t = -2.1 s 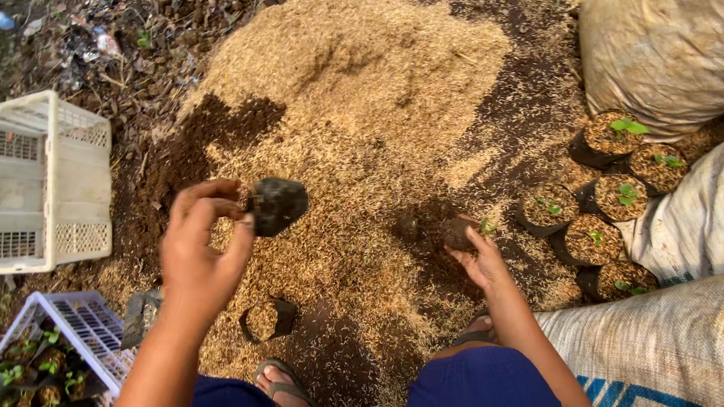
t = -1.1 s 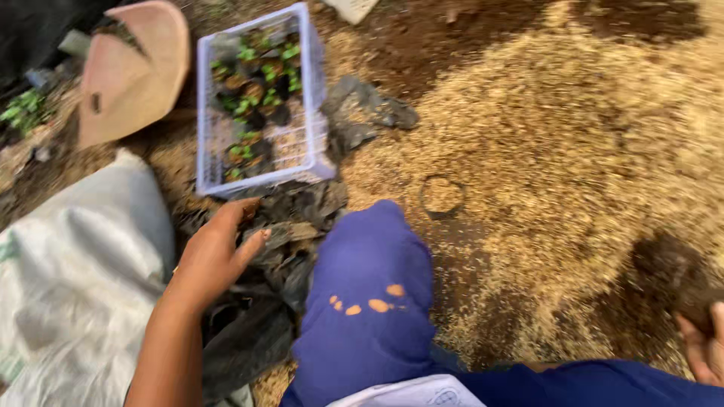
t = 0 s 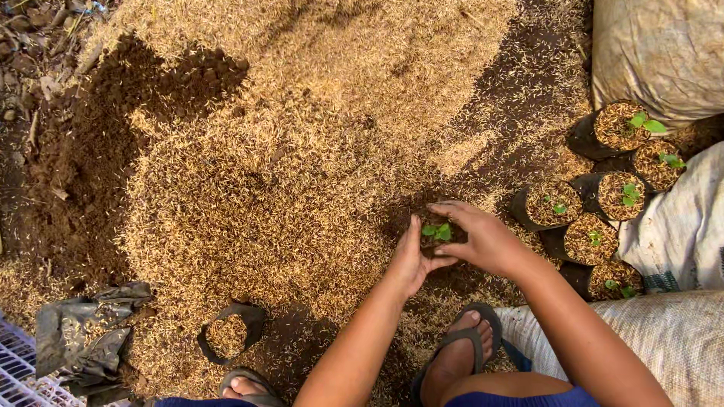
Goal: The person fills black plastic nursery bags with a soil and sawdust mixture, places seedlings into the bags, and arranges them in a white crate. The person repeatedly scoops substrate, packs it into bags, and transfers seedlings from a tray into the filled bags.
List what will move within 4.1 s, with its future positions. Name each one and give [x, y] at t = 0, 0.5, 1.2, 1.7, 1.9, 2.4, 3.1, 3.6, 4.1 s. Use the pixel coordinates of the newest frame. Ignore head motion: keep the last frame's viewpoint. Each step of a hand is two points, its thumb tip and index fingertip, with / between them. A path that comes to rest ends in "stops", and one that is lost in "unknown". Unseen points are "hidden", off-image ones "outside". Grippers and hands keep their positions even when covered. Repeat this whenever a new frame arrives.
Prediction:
green seedling with soil root ball: [438, 234] [453, 227] [466, 192] [277, 253] [235, 281] [254, 269] [246, 295] [258, 305] [262, 293]
black nursery bag with husk mix: [231, 333] [231, 333] [231, 333] [231, 333] [247, 301] [259, 300] [253, 299] [256, 297] [260, 291]
left hand: [413, 216]/[440, 221] [422, 217]/[445, 216] [412, 241]/[435, 170] [215, 298]/[208, 276] [249, 312]/[247, 306] [263, 306]/[263, 308] [259, 318]/[259, 318] [263, 317]/[253, 309] [265, 306]/[258, 289]
right hand: [440, 256]/[430, 205] [447, 240]/[440, 208] [453, 213]/[449, 187] [283, 289]/[272, 261] [238, 308]/[230, 289] [256, 295]/[253, 277] [251, 315]/[247, 291] [271, 313]/[255, 286] [278, 301]/[264, 274]

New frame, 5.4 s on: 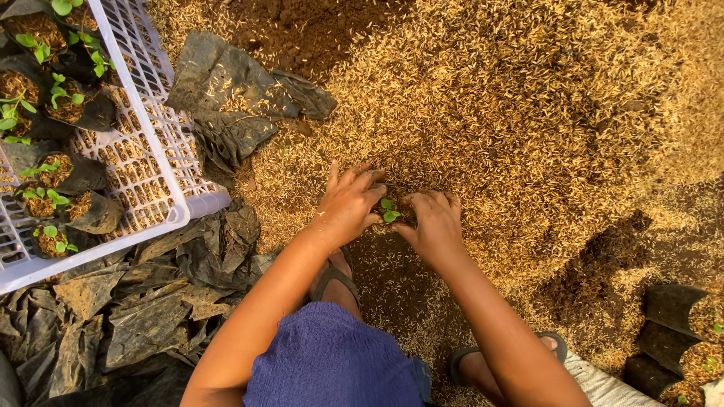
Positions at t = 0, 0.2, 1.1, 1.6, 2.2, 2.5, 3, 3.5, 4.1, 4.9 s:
green seedling with soil root ball: [390, 210] [412, 227] stops
black nursery bag with husk mix: [394, 208] [388, 206] [388, 206] [388, 206] [388, 206] [388, 206] [388, 206] [413, 230] [420, 224] [424, 221]
left hand: [379, 218]/[385, 189] [381, 196]/[373, 175] [596, 269]/[690, 217] [535, 189]/[600, 135] [503, 171]/[543, 123] [493, 162]/[533, 111] [533, 219]/[537, 153] [401, 272]/[399, 258] [404, 264]/[402, 248] [405, 246]/[402, 223]
right hand: [397, 226]/[409, 198] [452, 227]/[449, 195] outside outside outside outside outside [427, 271]/[423, 245] [445, 233]/[451, 211] [438, 231]/[446, 210]

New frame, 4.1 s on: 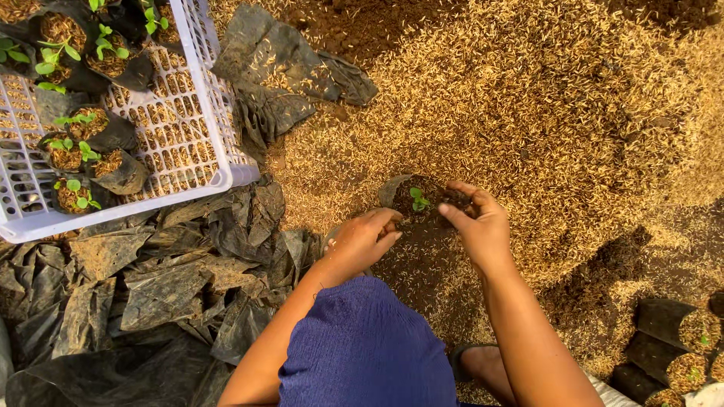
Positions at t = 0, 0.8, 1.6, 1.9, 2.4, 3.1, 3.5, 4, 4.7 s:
left hand: [398, 236]/[398, 220] [401, 218]/[400, 196] [388, 206]/[399, 193] [397, 220]/[398, 199] [393, 209]/[398, 194] [398, 203]/[407, 196] [396, 203]/[403, 200] [405, 187]/[404, 177] [409, 183]/[407, 181]
right hand: [443, 209]/[450, 189] [435, 208]/[445, 188] [429, 213]/[426, 194] [429, 210]/[423, 193] [560, 166]/[582, 147] [480, 189]/[481, 175] [446, 185]/[445, 173] [444, 211]/[428, 190] [421, 195]/[420, 196]

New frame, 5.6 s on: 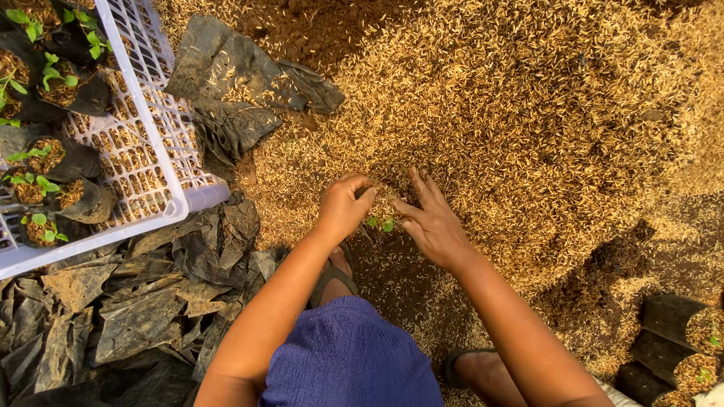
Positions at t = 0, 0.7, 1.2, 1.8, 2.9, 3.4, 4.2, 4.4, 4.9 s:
green seedling with soil root ball: [379, 224] [378, 225] [383, 221] [377, 208] [383, 214] [376, 212] [385, 221] [380, 225] [391, 225]
left hand: [373, 191]/[370, 187] [364, 187]/[367, 181] [371, 229]/[347, 190] [385, 212]/[379, 181] [385, 187]/[380, 183] [357, 191]/[360, 177] [384, 193]/[382, 190] [369, 178]/[372, 177] [369, 202]/[367, 183]
right hand: [401, 221]/[391, 199] [408, 208]/[404, 192] [420, 171]/[426, 137] [433, 193]/[436, 179] [394, 208]/[398, 200] [400, 225]/[410, 202] [397, 213]/[399, 205] [413, 220]/[415, 197] [412, 216]/[413, 186]

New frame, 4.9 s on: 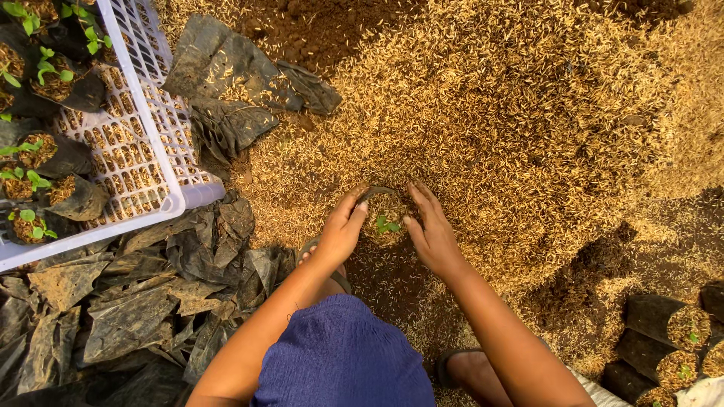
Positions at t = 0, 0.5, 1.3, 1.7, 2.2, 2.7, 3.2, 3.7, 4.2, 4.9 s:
green seedling with soil root ball: [387, 225] [388, 215] [397, 215] [391, 219] [387, 209] [389, 206] [389, 211] [397, 218] [387, 216] [385, 207]
left hand: [366, 203]/[364, 184] [391, 191]/[389, 187] [373, 227]/[360, 196] [359, 206]/[353, 186] [391, 194]/[389, 181] [369, 196]/[351, 177] [369, 226]/[356, 205] [369, 219]/[360, 199] [363, 213]/[357, 196] [387, 250]/[377, 223]
right hand: [408, 216]/[409, 187] [400, 214]/[393, 201] [377, 229]/[409, 190] [388, 230]/[411, 211] [400, 236]/[405, 203] [394, 222]/[415, 191] [370, 226]/[412, 189] [406, 208]/[405, 193] [436, 210]/[445, 177] [398, 238]/[407, 215]

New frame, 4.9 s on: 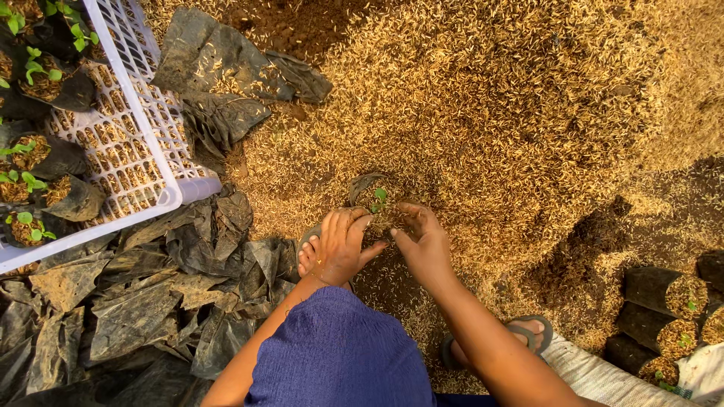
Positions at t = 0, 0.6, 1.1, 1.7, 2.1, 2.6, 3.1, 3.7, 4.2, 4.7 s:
green seedling with soil root ball: [379, 200] [378, 200] [370, 208] [374, 208] [372, 212] [368, 216] [348, 214] [712, 282] [682, 270] hidden
black nursery bag with husk mix: [376, 202] [376, 201] [370, 204] [372, 204] [373, 206] [368, 212] [349, 206] [695, 277] [666, 268] [714, 307]
left hand: [383, 243]/[371, 216] [365, 197]/[357, 188] [358, 209]/[357, 193] [361, 207]/[340, 185] [357, 221]/[334, 193] [360, 208]/[346, 182] [346, 203]/[338, 179] [352, 216]/[361, 142] [381, 191]/[394, 153] [443, 196]/[425, 180]
right hand: [393, 230]/[402, 207] [394, 198]/[396, 184] [391, 203]/[390, 196] [389, 209]/[401, 193] [370, 231]/[402, 195] [389, 201]/[389, 188] [388, 211]/[384, 188] outside [691, 295]/[686, 293] outside

